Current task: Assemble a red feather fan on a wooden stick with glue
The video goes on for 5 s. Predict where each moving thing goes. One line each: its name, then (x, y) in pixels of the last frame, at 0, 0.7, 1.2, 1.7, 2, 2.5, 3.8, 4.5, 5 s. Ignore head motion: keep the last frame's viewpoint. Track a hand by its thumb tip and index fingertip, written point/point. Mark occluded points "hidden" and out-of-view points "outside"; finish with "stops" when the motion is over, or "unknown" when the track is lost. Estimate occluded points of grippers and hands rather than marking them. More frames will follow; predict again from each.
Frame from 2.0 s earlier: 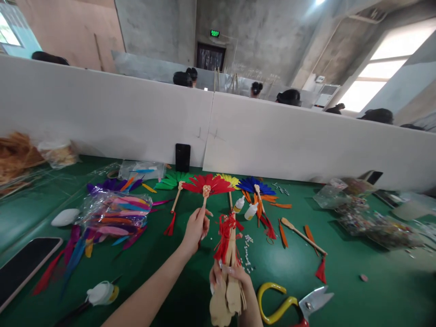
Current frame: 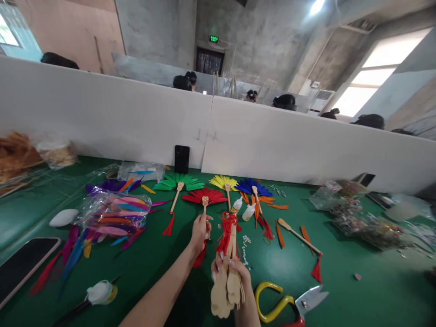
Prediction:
bundle of wooden sticks with red tassels: (227, 270) (228, 269) (226, 269) (225, 267) (228, 266) (235, 267) (192, 290) (205, 278) (221, 225)
left hand: (207, 210)/(210, 220) (213, 216)/(210, 219) (210, 217)/(208, 212) (203, 223)/(202, 214) (206, 247)/(201, 237) (193, 255)/(197, 254) (171, 279)/(178, 267) (168, 287)/(175, 270) (175, 295)/(186, 285)
right hand: (228, 259)/(223, 263) (228, 257)/(221, 260) (227, 259)/(219, 261) (226, 257)/(219, 259) (229, 258)/(223, 256) (236, 259)/(230, 260) (175, 304)/(171, 281) (190, 285)/(191, 277) (207, 220)/(209, 222)

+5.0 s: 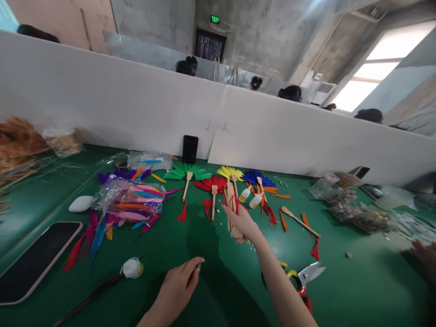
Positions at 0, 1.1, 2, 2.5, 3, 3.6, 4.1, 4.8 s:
bundle of wooden sticks with red tassels: (234, 211) (201, 173) stops
single wooden stick with red tassel: (300, 222) (300, 222) (298, 219) (304, 221) (316, 212) (218, 247) (205, 256) (203, 280)
left hand: (196, 270)/(204, 261) (196, 269)/(205, 263) (199, 263)/(200, 259) (198, 263)/(202, 259) (198, 264)/(202, 255) (220, 281)/(219, 291) (214, 291)/(210, 303) (216, 313)/(205, 325)
right hand: (223, 206)/(223, 208) (207, 162)/(209, 169) (301, 223)/(301, 219) (298, 221)/(299, 220) (308, 208)/(302, 212) (219, 234)/(202, 237) (210, 227)/(204, 232) (201, 244)/(200, 241)

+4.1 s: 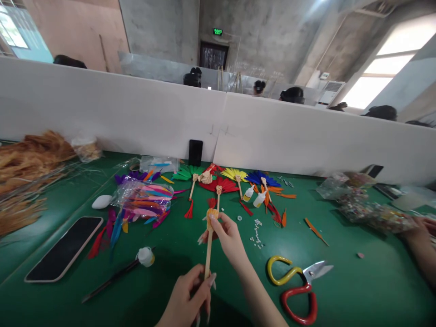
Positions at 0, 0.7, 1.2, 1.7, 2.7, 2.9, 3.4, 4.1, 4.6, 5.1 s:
single wooden stick with red tassel: (209, 245) (209, 271) (207, 266) (199, 255) (199, 253) (200, 254) (203, 252) (197, 256) (188, 268) (190, 268)
left hand: (217, 274)/(214, 287) (220, 298)/(210, 309) (210, 263)/(204, 276) (205, 251)/(200, 263) (206, 250)/(201, 262) (208, 251)/(202, 262) (209, 250)/(204, 260) (204, 245)/(200, 260) (198, 251)/(194, 269) (200, 251)/(197, 269)
right hand: (212, 217)/(208, 223) (206, 236)/(205, 235) (207, 226)/(202, 226) (214, 233)/(205, 222) (210, 229)/(205, 227) (211, 232)/(206, 229) (215, 235)/(206, 229) (205, 229)/(206, 230) (223, 210)/(217, 209) (214, 220)/(205, 221)

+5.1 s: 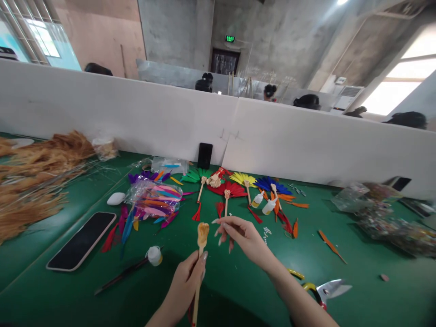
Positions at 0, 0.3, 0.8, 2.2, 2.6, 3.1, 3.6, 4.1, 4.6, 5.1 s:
left hand: (209, 254)/(205, 272) (205, 254)/(201, 271) (205, 253)/(203, 269) (217, 233)/(215, 241) (220, 234)/(221, 244) (219, 235)/(220, 244) (213, 230)/(214, 241) (211, 231)/(212, 234) (208, 238)/(212, 238) (217, 252)/(218, 261)
right hand: (224, 224)/(215, 224) (226, 227)/(216, 225) (225, 223)/(216, 224) (221, 226)/(219, 232) (221, 232)/(224, 233) (222, 233)/(223, 235) (229, 221)/(219, 229) (231, 219)/(212, 226) (225, 226)/(210, 234) (214, 245)/(223, 259)

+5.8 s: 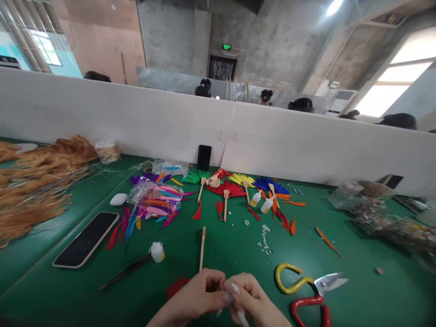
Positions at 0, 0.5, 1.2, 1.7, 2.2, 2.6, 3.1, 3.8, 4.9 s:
single wooden stick with red tassel: (202, 258) (202, 258) (202, 258) (202, 258) (202, 258) (209, 253) (215, 241) (212, 249) (212, 249)
clear plastic bag of colorful feathers: (157, 198) (157, 198) (157, 198) (157, 198) (157, 198) (157, 198) (157, 198) (160, 199) (196, 182)
left hand: (236, 297)/(220, 298) (232, 290)/(215, 301) (226, 249)/(213, 267) (222, 246)/(208, 264) (214, 251)/(204, 265) (207, 254)/(206, 245) (212, 243)/(214, 233) (144, 194)/(139, 190) (168, 161)/(173, 158)
right hand: (232, 283)/(234, 310) (232, 279)/(232, 309) (230, 238)/(229, 266) (272, 304)/(278, 326) unknown

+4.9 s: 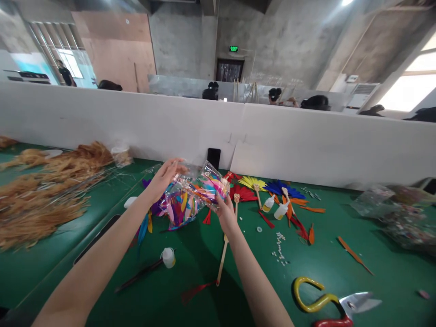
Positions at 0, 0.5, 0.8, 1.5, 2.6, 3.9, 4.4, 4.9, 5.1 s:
clear plastic bag of colorful feathers: (206, 186) (218, 197) (224, 203) (229, 208) (184, 199) stops
orange feather: hidden hidden hidden (226, 217) (186, 218) (221, 222) (219, 221) (210, 216) (209, 230)
left hand: (179, 166)/(184, 163) (194, 188)/(197, 169) (198, 192)/(206, 196) (211, 207)/(207, 207) (153, 238)/(159, 242) (226, 216)/(219, 220) (223, 216)/(218, 221) (215, 214)/(216, 211) (215, 220)/(215, 213)
right hand: (218, 195)/(219, 190) (235, 208)/(235, 201) (241, 212)/(241, 204) (245, 215)/(244, 206) (214, 229)/(204, 210) (226, 252)/(229, 229) (226, 253)/(227, 231) (275, 233)/(277, 230) (312, 232)/(316, 232)

